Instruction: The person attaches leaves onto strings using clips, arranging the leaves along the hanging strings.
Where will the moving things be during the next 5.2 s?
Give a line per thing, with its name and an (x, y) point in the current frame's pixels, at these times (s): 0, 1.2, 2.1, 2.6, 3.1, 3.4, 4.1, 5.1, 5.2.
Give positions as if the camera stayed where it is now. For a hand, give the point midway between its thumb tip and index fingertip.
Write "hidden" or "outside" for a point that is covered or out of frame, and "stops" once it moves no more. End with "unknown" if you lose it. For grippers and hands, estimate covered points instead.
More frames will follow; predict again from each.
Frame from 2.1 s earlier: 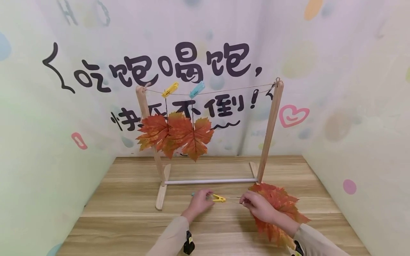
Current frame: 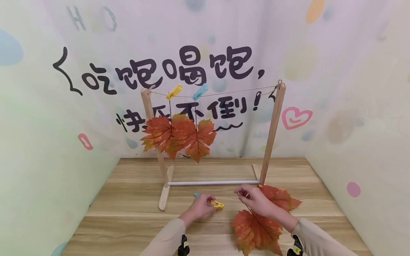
yellow clothespin: (217, 205) (208, 183) (202, 155) (201, 142) (205, 125) (206, 117) (206, 93) (212, 83) (213, 83)
red-orange maple leaf: (258, 230) (251, 215) (245, 202) (243, 191) (242, 180) (241, 176) (235, 157) (226, 140) (225, 140)
left hand: (215, 205) (207, 182) (199, 155) (199, 142) (202, 125) (203, 116) (202, 93) (208, 81) (208, 81)
right hand: (235, 195) (233, 185) (229, 172) (230, 159) (231, 146) (232, 140) (231, 120) (223, 101) (222, 101)

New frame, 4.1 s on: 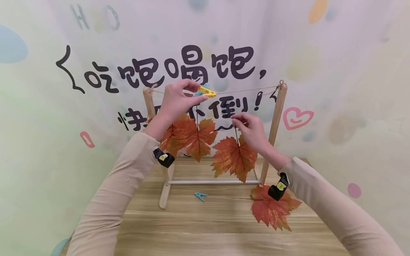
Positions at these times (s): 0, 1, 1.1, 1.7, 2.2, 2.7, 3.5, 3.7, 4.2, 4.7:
yellow clothespin: (208, 92) (214, 82) (214, 83) (216, 85) (217, 87) (218, 89) stops
red-orange maple leaf: (236, 156) (227, 140) (226, 140) (223, 138) stops
left hand: (203, 93) (210, 80) (210, 81) (210, 82) (212, 82) (213, 84) (214, 85) (215, 85) (213, 82) (208, 88)
right hand: (232, 119) (224, 101) (224, 100) (223, 100) (222, 100) (222, 100) (222, 101) (222, 101) (222, 104) (231, 111)

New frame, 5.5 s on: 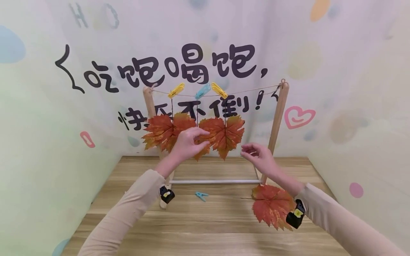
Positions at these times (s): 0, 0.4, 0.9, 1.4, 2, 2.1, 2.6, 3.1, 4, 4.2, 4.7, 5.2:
red-orange maple leaf: (274, 204) (274, 204) (274, 204) (274, 204) (274, 204) (275, 201) (274, 209) (273, 206) (270, 210) (271, 209) (273, 203) (273, 195)
left hand: (209, 138) (204, 157) (202, 175) (199, 185) (199, 192) (199, 192) (198, 195) (200, 195) (203, 200) (203, 199) (208, 194) (207, 191)
right hand: (240, 151) (243, 169) (245, 184) (242, 190) (239, 197) (238, 198) (239, 197) (238, 194) (235, 198) (236, 197) (238, 191) (241, 182)

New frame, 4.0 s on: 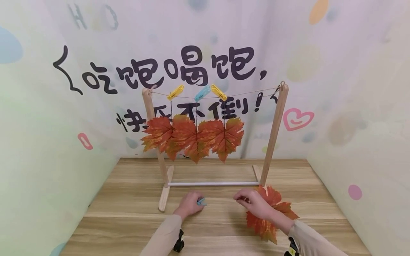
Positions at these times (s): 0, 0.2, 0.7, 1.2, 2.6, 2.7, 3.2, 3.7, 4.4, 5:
blue clothespin: (201, 202) (202, 202) (203, 197) (204, 193) (200, 197) (199, 197) (199, 202) (198, 203) (197, 203) (198, 199)
red-orange maple leaf: (271, 213) (272, 212) (274, 205) (274, 197) (278, 169) (277, 167) (271, 164) (271, 158) (265, 146) (261, 141)
left hand: (202, 202) (203, 202) (207, 196) (206, 194) (200, 197) (200, 197) (200, 201) (198, 200) (196, 200) (196, 196)
right hand: (234, 200) (235, 199) (237, 194) (241, 184) (250, 145) (251, 141) (252, 129) (254, 121) (255, 105) (255, 100)

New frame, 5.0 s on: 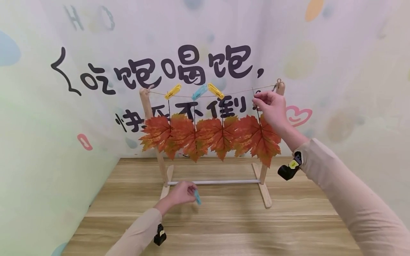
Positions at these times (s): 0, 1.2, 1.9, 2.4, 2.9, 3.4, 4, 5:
blue clothespin: (197, 197) (210, 152) (222, 103) (223, 86) (228, 86) (238, 82) (244, 86) (246, 88)
left hand: (196, 194) (207, 150) (216, 104) (218, 87) (224, 85) (233, 81) (239, 83) (241, 85)

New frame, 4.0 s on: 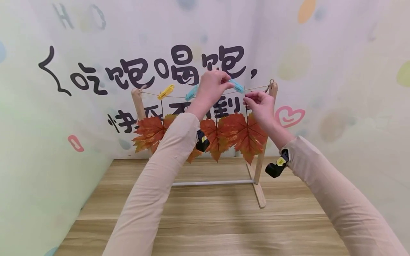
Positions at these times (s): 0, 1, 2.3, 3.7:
left hand: (232, 83) (234, 85) (236, 81) (178, 139)
right hand: (244, 97) (244, 97) (244, 101) (259, 139)

